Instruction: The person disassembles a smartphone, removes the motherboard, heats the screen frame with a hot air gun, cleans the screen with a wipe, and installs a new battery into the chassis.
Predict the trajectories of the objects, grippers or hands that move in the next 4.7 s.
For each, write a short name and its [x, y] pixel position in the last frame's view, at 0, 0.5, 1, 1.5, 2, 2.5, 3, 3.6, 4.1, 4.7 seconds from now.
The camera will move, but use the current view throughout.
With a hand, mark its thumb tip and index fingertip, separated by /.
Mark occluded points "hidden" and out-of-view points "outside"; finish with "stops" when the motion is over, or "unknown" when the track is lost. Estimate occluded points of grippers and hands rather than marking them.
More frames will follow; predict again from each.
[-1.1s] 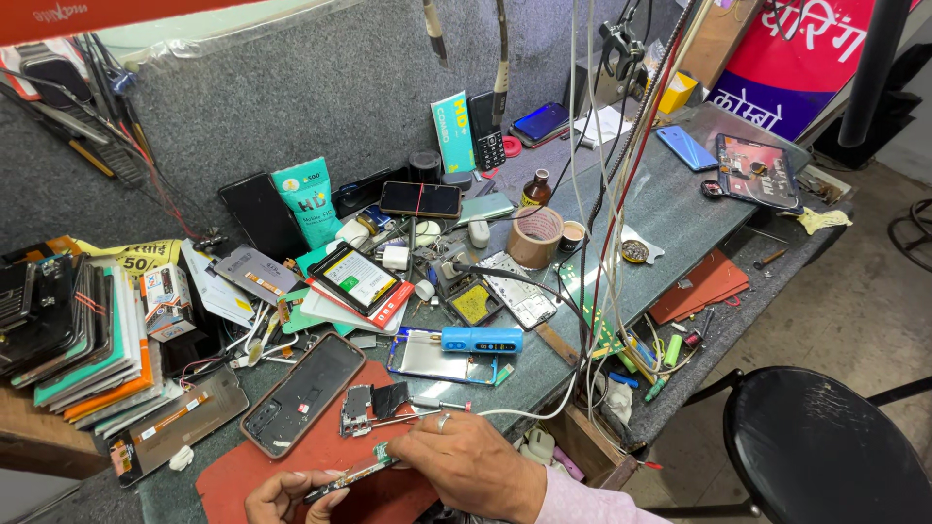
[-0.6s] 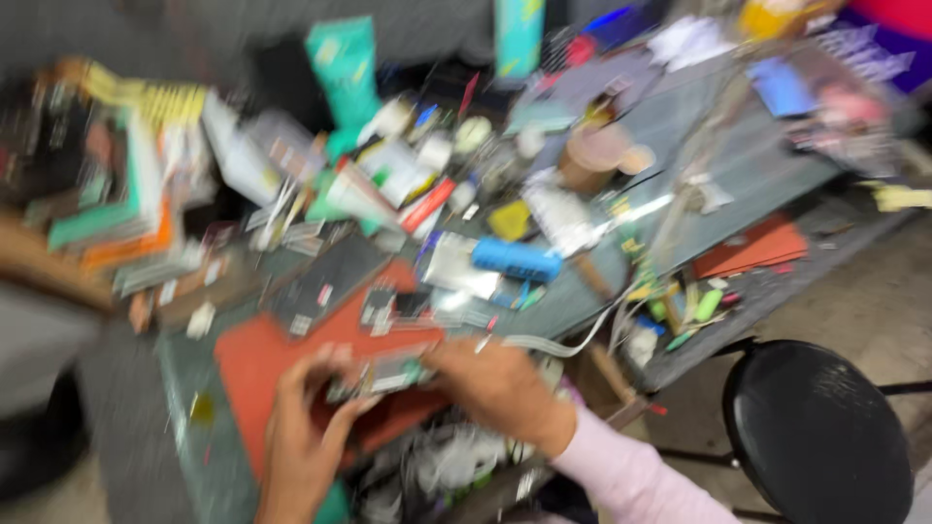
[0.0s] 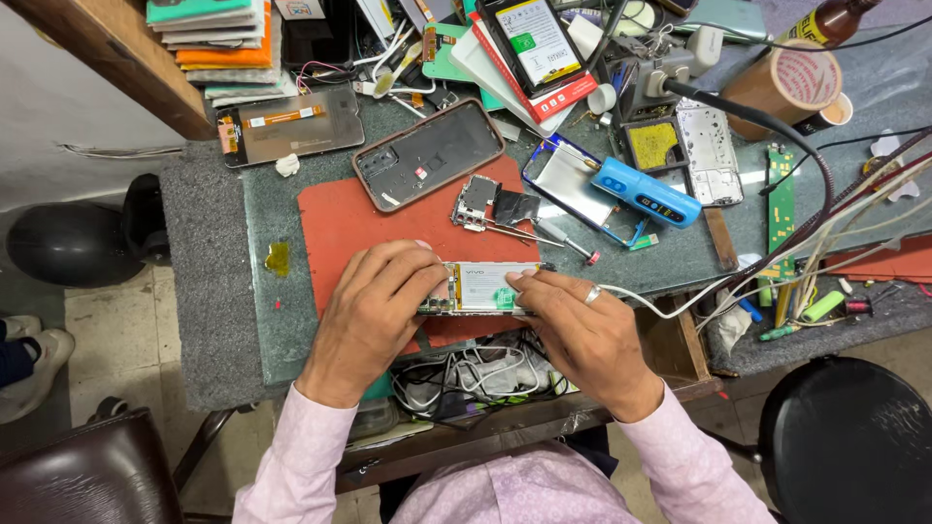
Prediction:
opened smartphone chassis with battery: [481, 288] [488, 282] [498, 271] [454, 279] [464, 281] [467, 279] [459, 264] [463, 277] [461, 272] [464, 252]
left hand: [426, 304]/[441, 269] [414, 290]/[441, 243] unknown
right hand: [531, 314]/[522, 290] [546, 306]/[538, 280] [531, 294]/[530, 278] [525, 294]/[514, 271] [517, 302]/[507, 283] [511, 301]/[505, 277] [486, 267]/[480, 247] [482, 305]/[480, 281] [490, 286]/[482, 270] [483, 250]/[472, 243]

